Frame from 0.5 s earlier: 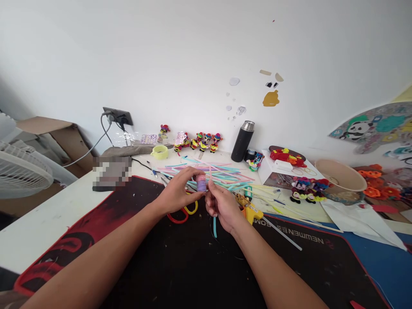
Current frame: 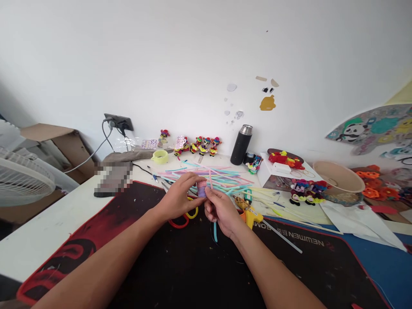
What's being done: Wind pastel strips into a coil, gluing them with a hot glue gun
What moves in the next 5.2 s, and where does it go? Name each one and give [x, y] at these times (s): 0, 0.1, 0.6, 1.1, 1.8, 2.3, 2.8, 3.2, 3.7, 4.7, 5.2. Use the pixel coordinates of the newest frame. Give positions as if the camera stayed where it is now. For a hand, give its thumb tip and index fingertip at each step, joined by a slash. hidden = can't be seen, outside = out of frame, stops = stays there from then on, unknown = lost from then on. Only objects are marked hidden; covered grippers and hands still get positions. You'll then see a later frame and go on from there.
left hand: [204, 196]/[208, 180] [204, 196]/[209, 180] [200, 184]/[205, 177] [202, 186]/[203, 180] [200, 184]/[202, 179] [201, 186]/[202, 181] [201, 186]/[204, 181] [201, 187]/[204, 182] [200, 183]/[201, 179] [202, 187]/[204, 177] [204, 186]/[207, 183]
right hand: [205, 185]/[206, 198] [206, 185]/[206, 198] [205, 185]/[206, 200] [202, 187]/[204, 201] [201, 188]/[201, 202] [199, 189]/[200, 201] [203, 186]/[204, 202] [202, 187]/[204, 202] [202, 187]/[201, 201] [197, 191]/[197, 197] [193, 195]/[197, 201]

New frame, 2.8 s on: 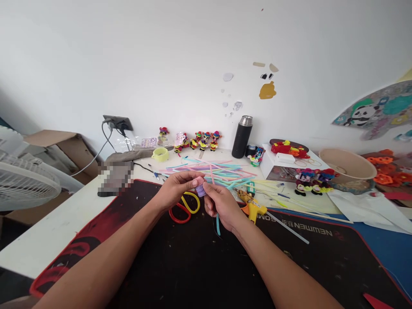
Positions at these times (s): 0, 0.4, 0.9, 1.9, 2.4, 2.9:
right hand: [202, 184]/[205, 200] [202, 185]/[204, 200] [201, 185]/[201, 200] [196, 189]/[197, 195] [193, 193]/[198, 200] [194, 193]/[197, 197]

